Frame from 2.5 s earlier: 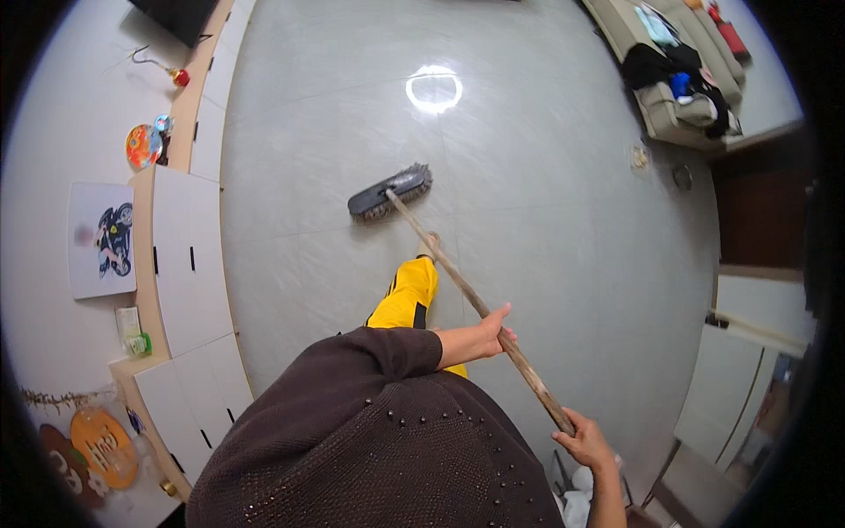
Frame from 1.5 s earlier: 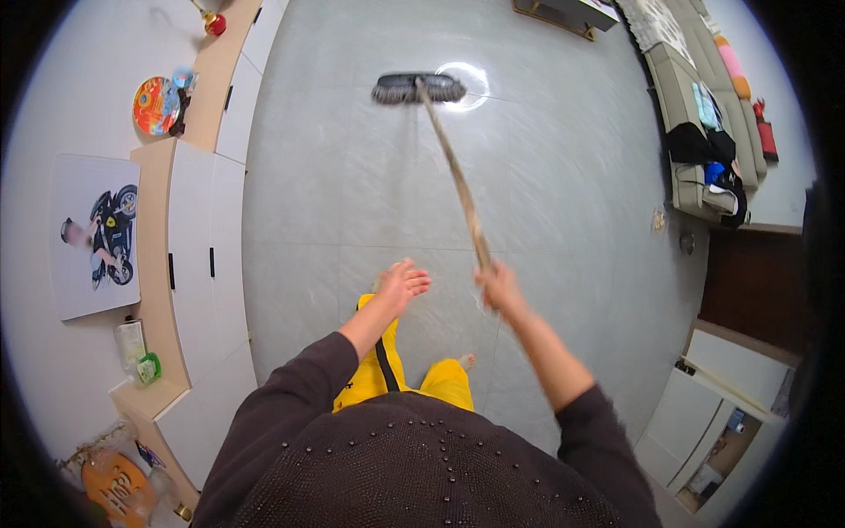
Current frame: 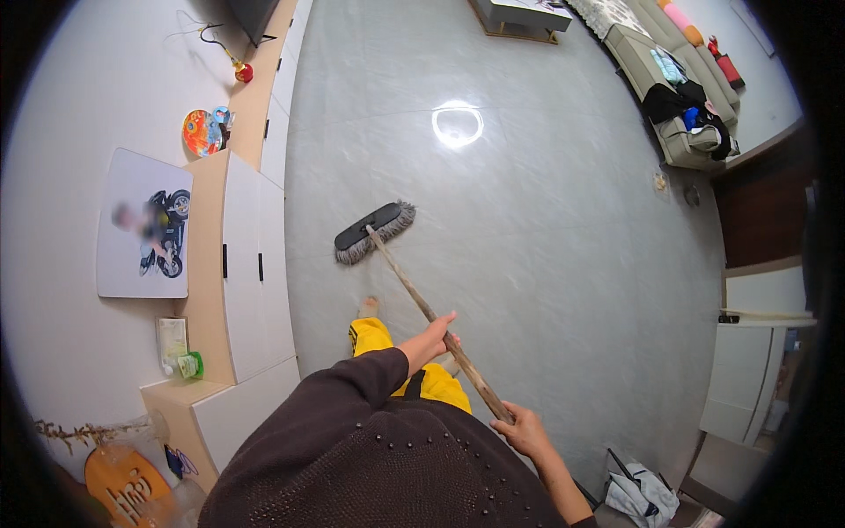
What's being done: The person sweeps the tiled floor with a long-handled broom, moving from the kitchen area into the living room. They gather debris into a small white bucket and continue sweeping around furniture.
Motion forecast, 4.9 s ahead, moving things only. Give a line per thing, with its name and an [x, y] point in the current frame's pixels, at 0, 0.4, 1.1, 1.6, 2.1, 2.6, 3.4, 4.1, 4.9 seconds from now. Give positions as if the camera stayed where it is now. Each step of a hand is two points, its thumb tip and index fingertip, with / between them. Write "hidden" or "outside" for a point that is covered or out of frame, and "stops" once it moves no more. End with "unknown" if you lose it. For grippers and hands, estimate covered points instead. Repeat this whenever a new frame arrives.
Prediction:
long wooden-handled broom with gray fringed head: [422, 305] [359, 221] [309, 125] [309, 84] [317, 44] [343, 32] [366, 88] outside [432, 96]
left hand: [452, 312]/[446, 328] [397, 245]/[403, 256] [345, 156]/[347, 164] [331, 105]/[333, 115] [328, 62]/[326, 68] [354, 49]/[354, 54] [379, 129]/[378, 139] [401, 6]/[405, 15] [441, 132]/[433, 134]
right hand: [494, 423]/[502, 405] [408, 321]/[416, 310] [321, 172]/[328, 177] [310, 108]/[316, 115] [304, 60]/[312, 67] [311, 62]/[333, 60] [312, 91]/[335, 90] outside [392, 133]/[422, 128]

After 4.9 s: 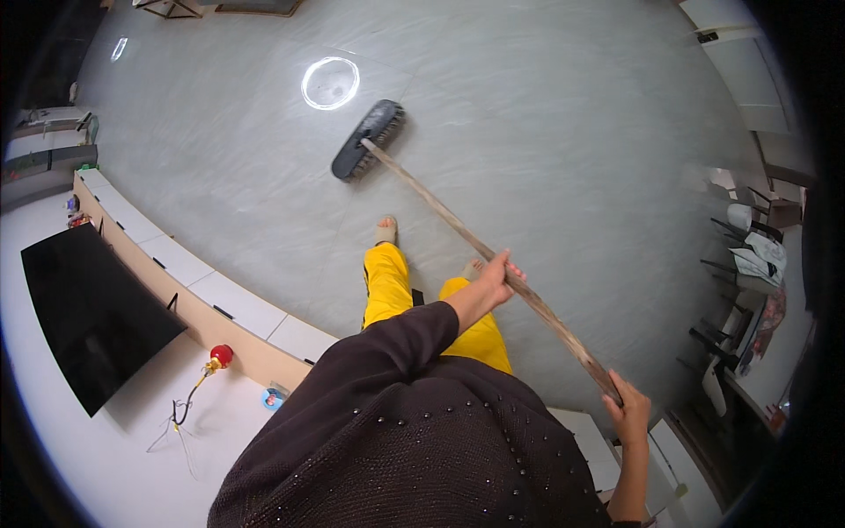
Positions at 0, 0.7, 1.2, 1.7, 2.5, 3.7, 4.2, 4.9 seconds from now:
long wooden-handled broom with gray fringed head: [471, 239] [514, 193] [313, 103] [301, 134] [549, 158] [323, 18] outside [548, 6]
left hand: [508, 250]/[508, 261] [545, 209]/[547, 213] [306, 99]/[309, 103] [292, 128]/[294, 138] [565, 183]/[568, 192] [314, 42]/[315, 44] [430, 24]/[435, 25] [573, 38]/[577, 46]
right hand: [606, 401]/[615, 374] [652, 343]/[659, 303] [371, 143]/[364, 118] [402, 178]/[404, 151] [679, 311]/[684, 293] outside [578, 5]/outside [683, 66]/[682, 65]

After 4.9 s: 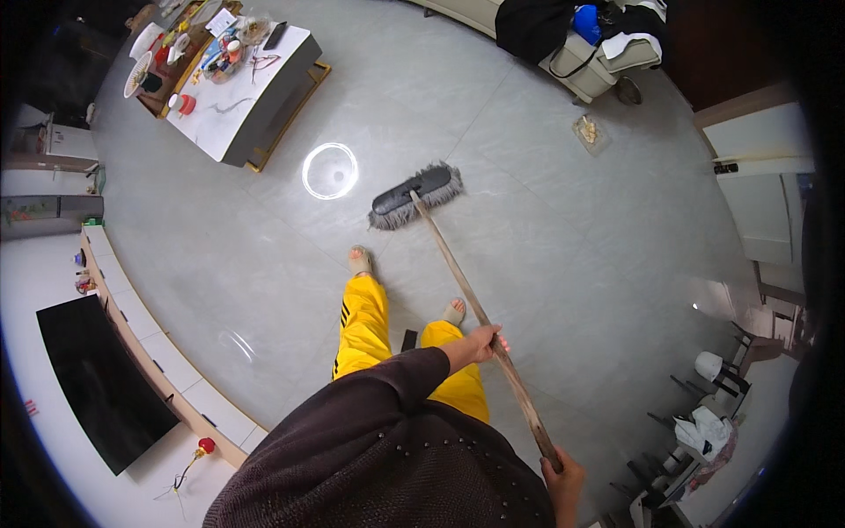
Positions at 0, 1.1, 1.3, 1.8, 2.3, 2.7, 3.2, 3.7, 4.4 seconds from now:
long wooden-handled broom with gray fringed head: [473, 301] [284, 214] [256, 240] [255, 287] [278, 292] [182, 232] [116, 224] [237, 326] [220, 355]
left hand: [500, 323]/[502, 331] [319, 211]/[322, 212] [287, 239]/[289, 240] [288, 282]/[290, 286] [325, 297]/[329, 300] [203, 233]/[209, 233] [157, 239]/[169, 230] [264, 314]/[279, 323] [254, 354]/[262, 355]
right hand: [543, 465]/[555, 451] [370, 229]/[378, 207] [321, 273]/[327, 251] [370, 361]/[380, 347] [335, 418]/[346, 388] [196, 282]/[204, 263] [128, 230]/[137, 221] [304, 447]/[302, 416] [240, 458]/[243, 440]

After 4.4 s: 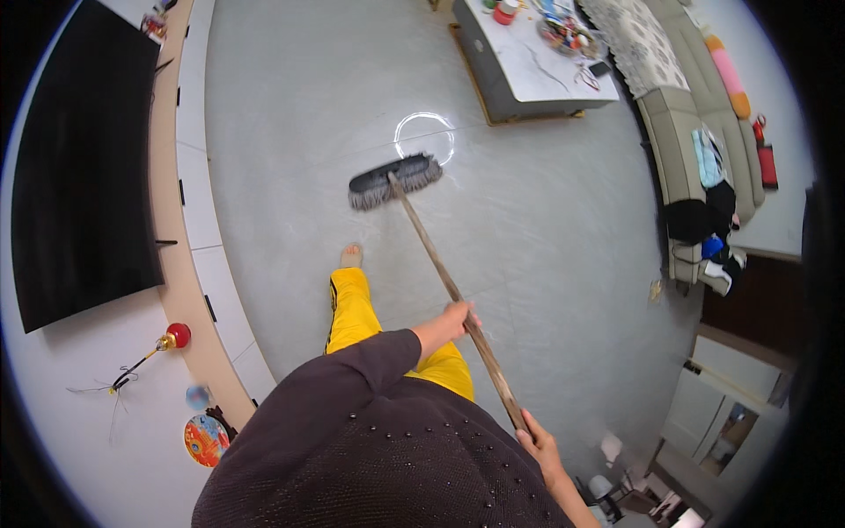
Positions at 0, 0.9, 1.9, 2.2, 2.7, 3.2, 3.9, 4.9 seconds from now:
long wooden-handled broom with gray fringed head: [449, 284] [308, 95] [311, 236] [258, 125] [202, 72] [273, 278] [196, 191] [155, 63]
left hand: [471, 303]/[472, 307] [331, 205]/[354, 216] [340, 265]/[345, 274] [258, 207]/[274, 216] [238, 200]/[255, 209] [311, 288]/[321, 300] [232, 203]/[235, 210] [172, 83]/[172, 89]
right hand: [520, 433]/[527, 411] [365, 177]/[372, 187] [357, 393]/[368, 379] [285, 187]/[289, 202] [220, 117]/[225, 125] [330, 433]/[348, 417] [202, 288]/[207, 301] [122, 103]/[122, 110]

